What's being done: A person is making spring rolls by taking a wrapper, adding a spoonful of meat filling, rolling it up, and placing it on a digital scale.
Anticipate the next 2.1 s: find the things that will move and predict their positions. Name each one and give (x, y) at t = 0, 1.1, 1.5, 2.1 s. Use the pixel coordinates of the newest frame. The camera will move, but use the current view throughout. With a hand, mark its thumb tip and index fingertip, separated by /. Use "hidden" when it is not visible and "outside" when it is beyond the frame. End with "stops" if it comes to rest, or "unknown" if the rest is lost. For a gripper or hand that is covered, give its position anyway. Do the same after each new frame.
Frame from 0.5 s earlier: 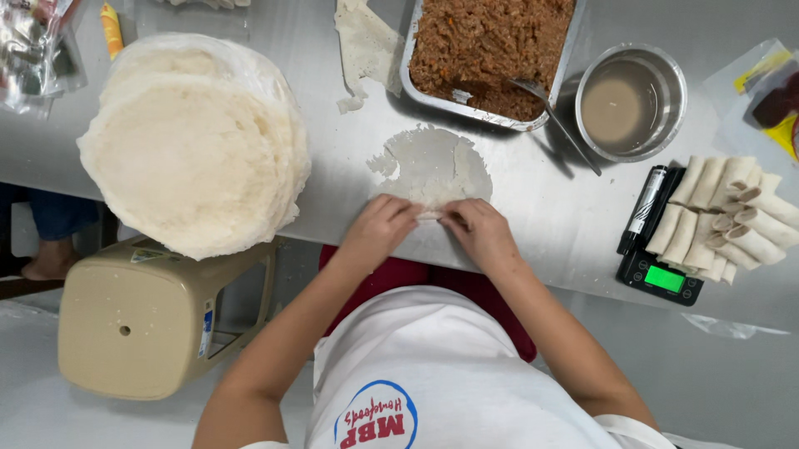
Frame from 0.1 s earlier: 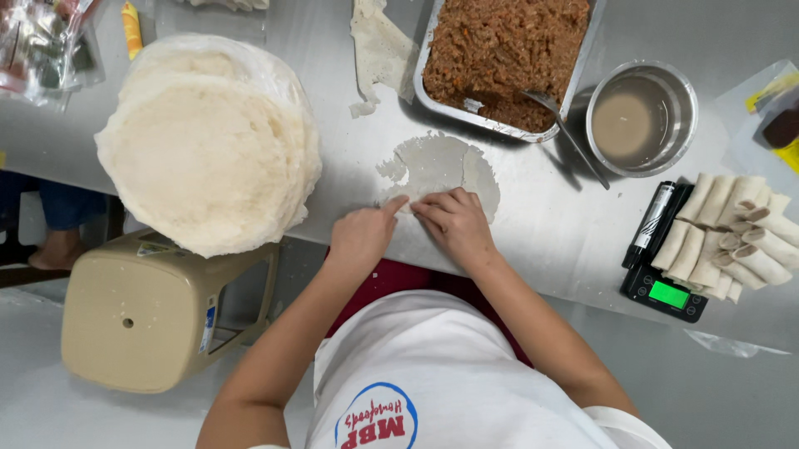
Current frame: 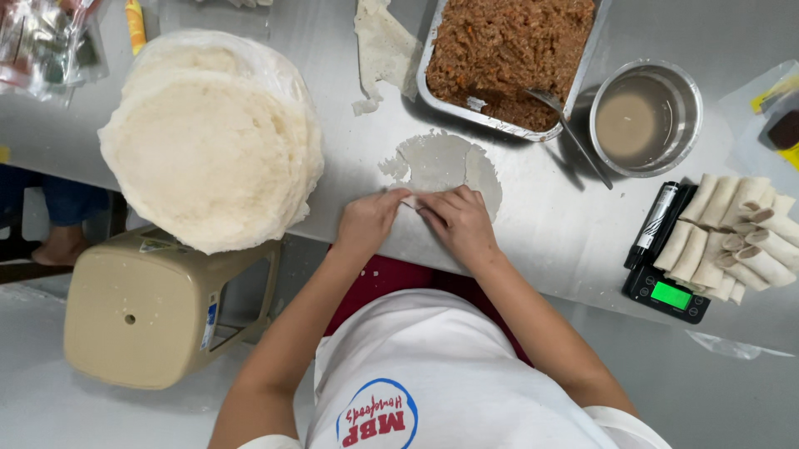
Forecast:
thin spring roll wrapper with filling: (442, 176) (464, 172) (455, 174) (454, 217)
left hand: (402, 205)/(408, 199) (454, 217)/(467, 204) (441, 211)/(459, 205) (450, 253)/(456, 249)
right hand: (422, 209)/(420, 192) (515, 187)/(523, 147) (640, 148)/(648, 138) (460, 223)/(456, 172)

